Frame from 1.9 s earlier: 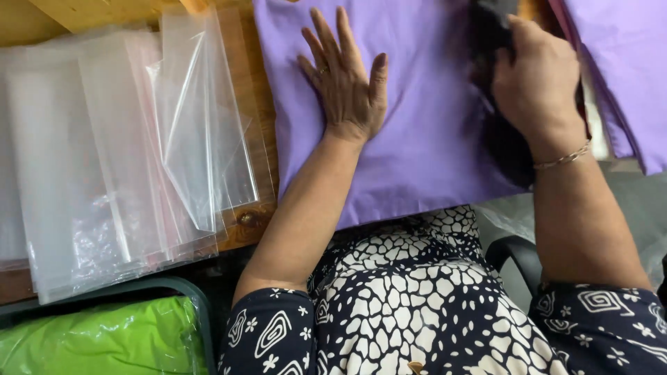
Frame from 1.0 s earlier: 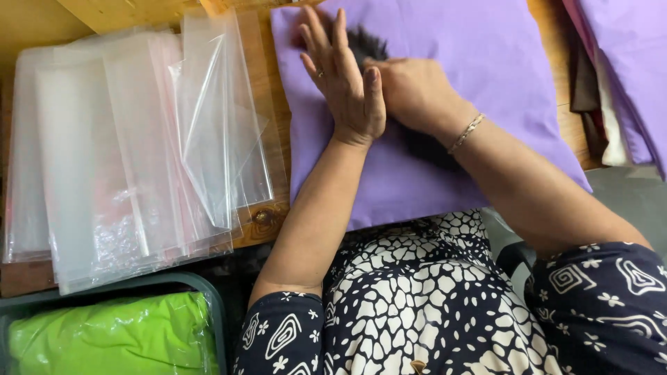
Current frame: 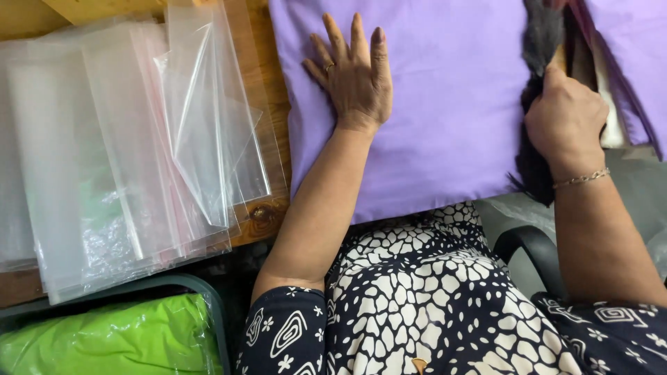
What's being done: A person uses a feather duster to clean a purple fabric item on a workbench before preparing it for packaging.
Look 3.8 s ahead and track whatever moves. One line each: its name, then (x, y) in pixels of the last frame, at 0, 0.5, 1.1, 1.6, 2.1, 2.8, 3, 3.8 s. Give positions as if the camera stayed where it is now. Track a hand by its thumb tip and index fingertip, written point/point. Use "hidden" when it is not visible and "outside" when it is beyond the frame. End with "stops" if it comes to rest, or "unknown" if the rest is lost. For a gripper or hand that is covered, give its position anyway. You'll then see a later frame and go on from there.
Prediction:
purple cushion: (412, 89) (412, 89) (412, 89) (432, 97) (434, 100) stops
black feather duster: (539, 94) (495, 103) (586, 67) stops
left hand: (375, 35)/(352, 14) (381, 35)/(356, 21) (421, 80)/(402, 40) (341, 89)/(342, 45) (402, 77)/(379, 35) (401, 83)/(375, 45) stops
right hand: (548, 98)/(548, 83) (513, 111)/(500, 78) (441, 78)/(452, 31) (532, 56)/(545, 29) (444, 67)/(459, 22) (440, 74)/(457, 28) stops

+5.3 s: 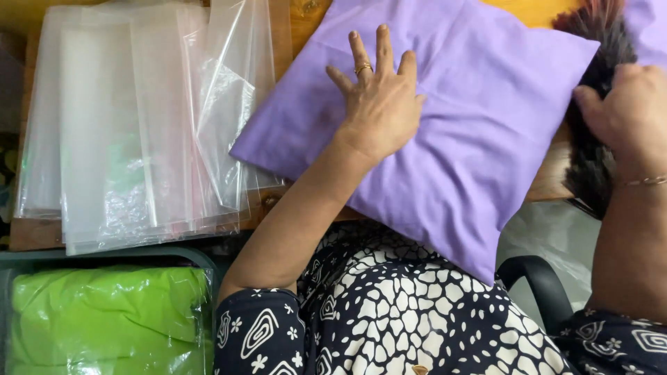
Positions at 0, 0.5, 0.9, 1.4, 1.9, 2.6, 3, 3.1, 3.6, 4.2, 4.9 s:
purple cushion: (427, 117) (462, 125) (474, 133) (443, 115) (438, 123) stops
black feather duster: (599, 104) (639, 143) (600, 124) (502, 75) (454, 87) (540, 40) (493, 81) (501, 83) (532, 77) (537, 78) (590, 53)
left hand: (415, 97)/(405, 56) (468, 151)/(473, 84) (474, 146)/(428, 78) (399, 149)/(394, 89) (449, 149)/(442, 108) (461, 169)/(435, 125) (437, 73)/(412, 32) (433, 76)/(407, 35) (434, 75)/(404, 36) (437, 77)/(408, 36) (446, 82)/(420, 43)
right hand: (582, 82)/(618, 75) (641, 114)/(647, 94) unknown

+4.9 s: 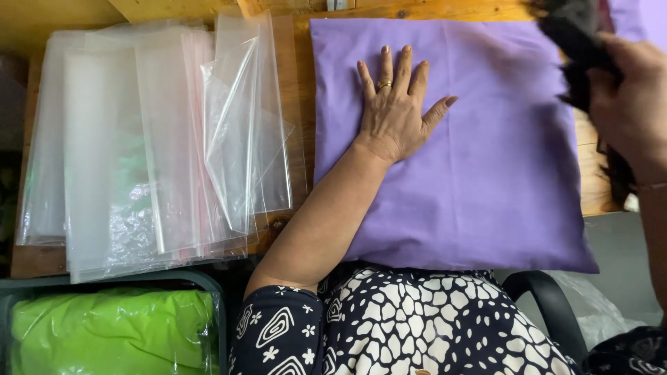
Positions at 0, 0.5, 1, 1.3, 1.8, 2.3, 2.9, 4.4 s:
black feather duster: (594, 73) (477, 126) (552, 86) (493, 125) (523, 92) (532, 90) (431, 104) (571, 112)
left hand: (451, 100)/(424, 61) (420, 105)/(392, 41) (428, 92)/(392, 39) (424, 79)/(386, 32) (429, 83)/(385, 29) (442, 97)/(421, 48) (472, 145)/(463, 124) (444, 108)/(417, 67)
right hand: (594, 75)/(593, 40) (486, 131)/(472, 104) (557, 104)/(557, 67) (501, 134)/(483, 109) (531, 102)/(519, 75) (538, 97)/(521, 79) (424, 105)/(396, 91) (569, 111)/(555, 89)

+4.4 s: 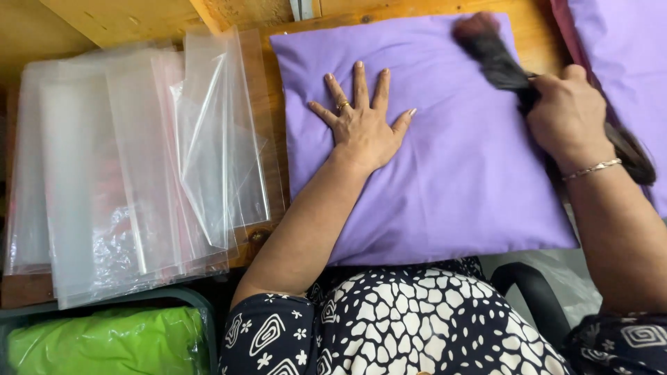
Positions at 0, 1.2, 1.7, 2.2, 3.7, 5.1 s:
purple cushion: (417, 141) (417, 141) (417, 141) (417, 141) (449, 147) (430, 133)
black feather duster: (542, 104) (489, 114) (442, 209) (534, 124) (581, 184) hidden
left hand: (412, 110)/(384, 71) (410, 116)/(384, 79) (416, 112)/(388, 68) (415, 111)/(386, 69) (355, 86)/(387, 56) (437, 158)/(411, 90)
right hand: (540, 103)/(525, 83) (507, 124)/(494, 109) (468, 204)/(441, 176) (534, 112)/(537, 88) (539, 116)/(577, 110) unknown

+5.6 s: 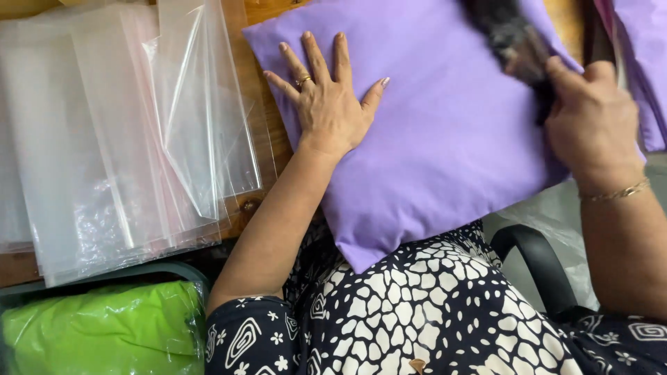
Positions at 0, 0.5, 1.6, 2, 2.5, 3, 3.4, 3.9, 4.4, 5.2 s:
black feather duster: (537, 73) (482, 72) (397, 124) (531, 56) (526, 51) (526, 53) (527, 52) (492, 68) (578, 47) (557, 37)
left hand: (386, 82)/(340, 34) (392, 93)/(309, 34) (391, 96)/(338, 48) (394, 89)/(338, 43) (393, 90)/(339, 44) (393, 92)/(341, 46) (393, 92)/(341, 46) (392, 92)/(341, 42) (392, 93)/(345, 45) (334, 85)/(342, 81)
right hand: (562, 97)/(546, 61) (523, 101)/(499, 63) (451, 140)/(426, 110) (551, 92)/(550, 56) (537, 98)/(545, 59) (538, 98)/(548, 60) (539, 101)/(548, 60) (525, 116)/(512, 82) (584, 103)/(584, 62) (576, 89)/(588, 54)

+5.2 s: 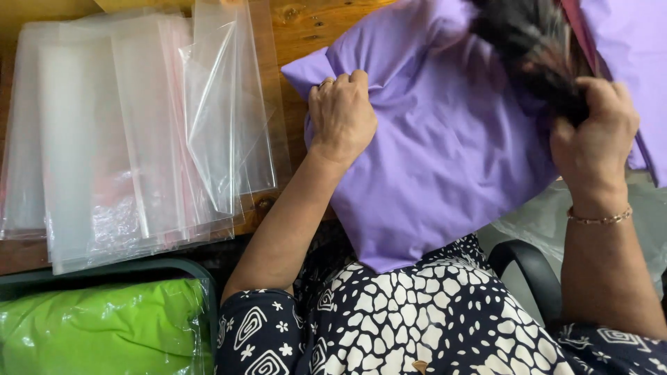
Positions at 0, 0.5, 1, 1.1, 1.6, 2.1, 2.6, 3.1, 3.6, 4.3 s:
purple cushion: (438, 120) (414, 120) (412, 124) (412, 124) (413, 123) (427, 95) (416, 85) (425, 101) (422, 124) (422, 124)
black feather duster: (547, 68) (548, 75) (548, 82) (529, 72) (567, 83) (542, 57) (495, 96) (546, 88) (446, 137) (519, 84)
left hand: (350, 98)/(358, 95) (412, 93)/(388, 84) (405, 92)/(372, 54) (403, 94)/(370, 56) (394, 94)/(364, 64) (375, 39)/(373, 8) (398, 92)/(371, 53) (408, 130)/(373, 87) (397, 87)/(370, 49) (399, 90)/(373, 50)

